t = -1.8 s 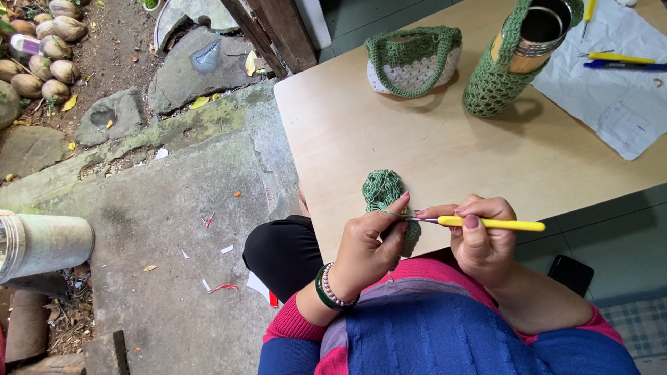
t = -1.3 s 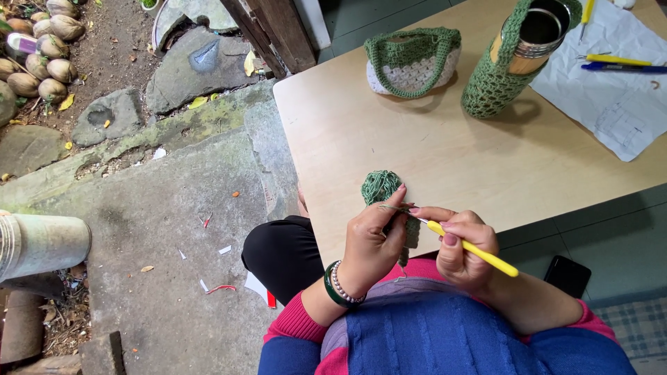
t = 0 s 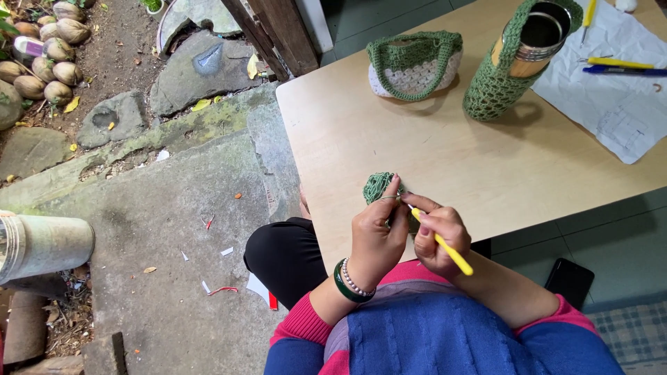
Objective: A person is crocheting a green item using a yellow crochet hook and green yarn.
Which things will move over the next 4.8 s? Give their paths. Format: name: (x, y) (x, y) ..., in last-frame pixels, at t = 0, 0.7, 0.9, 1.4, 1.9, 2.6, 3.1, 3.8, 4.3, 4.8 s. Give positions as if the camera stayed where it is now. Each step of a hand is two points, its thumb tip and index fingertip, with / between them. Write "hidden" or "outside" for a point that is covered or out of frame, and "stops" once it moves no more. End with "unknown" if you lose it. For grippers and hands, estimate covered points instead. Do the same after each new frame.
yellow crochet hook: (435, 235) (468, 223) (460, 226) (459, 210) (466, 214) (475, 223) (472, 227) (473, 233) (467, 240) (465, 232)
small green crochet piece: (401, 217) (415, 226) (414, 224) (413, 236) (409, 229) (407, 226) stops
left hand: (402, 208)/(402, 181) (405, 211)/(403, 205) (412, 217)/(411, 208) (415, 227)/(412, 197) (412, 227)/(404, 189) (405, 220)/(393, 179) (404, 219)/(391, 179) (405, 218)/(390, 178) (408, 218)/(389, 179) (401, 217)/(383, 174)
right hand: (422, 227)/(420, 216) (469, 219)/(461, 218) (431, 229)/(442, 223) (443, 208)/(452, 206) (449, 211)/(461, 212) (457, 217)/(469, 217) (452, 220)/(463, 219) (454, 224)/(465, 225) (441, 226)/(451, 230) (443, 222)/(452, 224)

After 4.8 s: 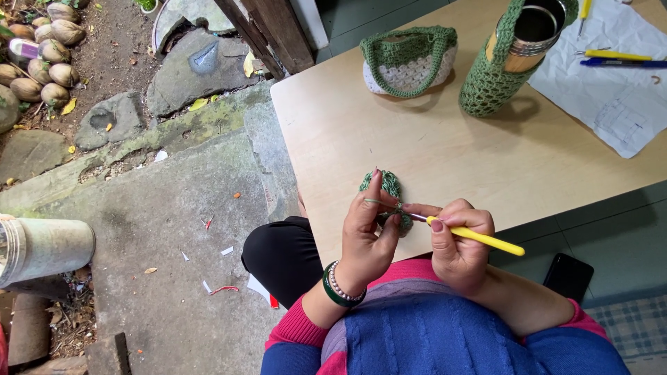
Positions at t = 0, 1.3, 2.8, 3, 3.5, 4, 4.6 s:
yellow crochet hook: (461, 231) (458, 222) (462, 189) (463, 204) (457, 207) (467, 189) (471, 191)
left hand: (396, 216)/(377, 173) (397, 209)/(366, 166) (417, 225)/(390, 167) (402, 214)/(383, 169) (402, 216)/(386, 169) (403, 216)/(396, 173) (407, 217)/(396, 175)
right hand: (439, 221)/(448, 223) (434, 212)/(447, 215) (432, 194)/(437, 192) (437, 200)/(441, 199) (425, 203)/(435, 204) (436, 189)/(445, 195) (435, 193)/(445, 197)

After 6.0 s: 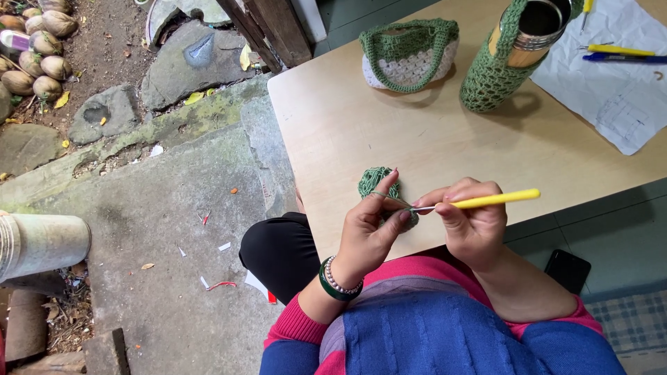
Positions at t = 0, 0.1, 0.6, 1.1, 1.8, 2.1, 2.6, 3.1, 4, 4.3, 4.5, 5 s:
yellow crochet hook: (474, 202) (473, 212) (468, 179) (445, 181) (467, 193) (467, 184) (473, 206) (467, 234) (468, 240) (468, 240) (467, 235) (439, 244)
left hand: (406, 212)/(395, 172) (404, 213)/(391, 171) (407, 215)/(399, 175) (422, 228)/(421, 188) (409, 220)/(394, 174) (413, 221)/(395, 173) (409, 219)/(394, 175) (405, 214)/(389, 175) (410, 216)/(398, 184) (408, 215)/(385, 174) (408, 215)/(383, 173) (408, 217)/(376, 175)
right hand: (441, 204)/(453, 201) (439, 214)/(451, 207) (448, 181)/(451, 188) (437, 174)/(439, 182) (456, 193)/(455, 194) (459, 182)/(457, 182) (453, 206)/(459, 202) (431, 225)/(441, 220) (435, 228)/(445, 226) (438, 229)/(447, 227) (438, 223)/(447, 222) (412, 229)/(417, 225)

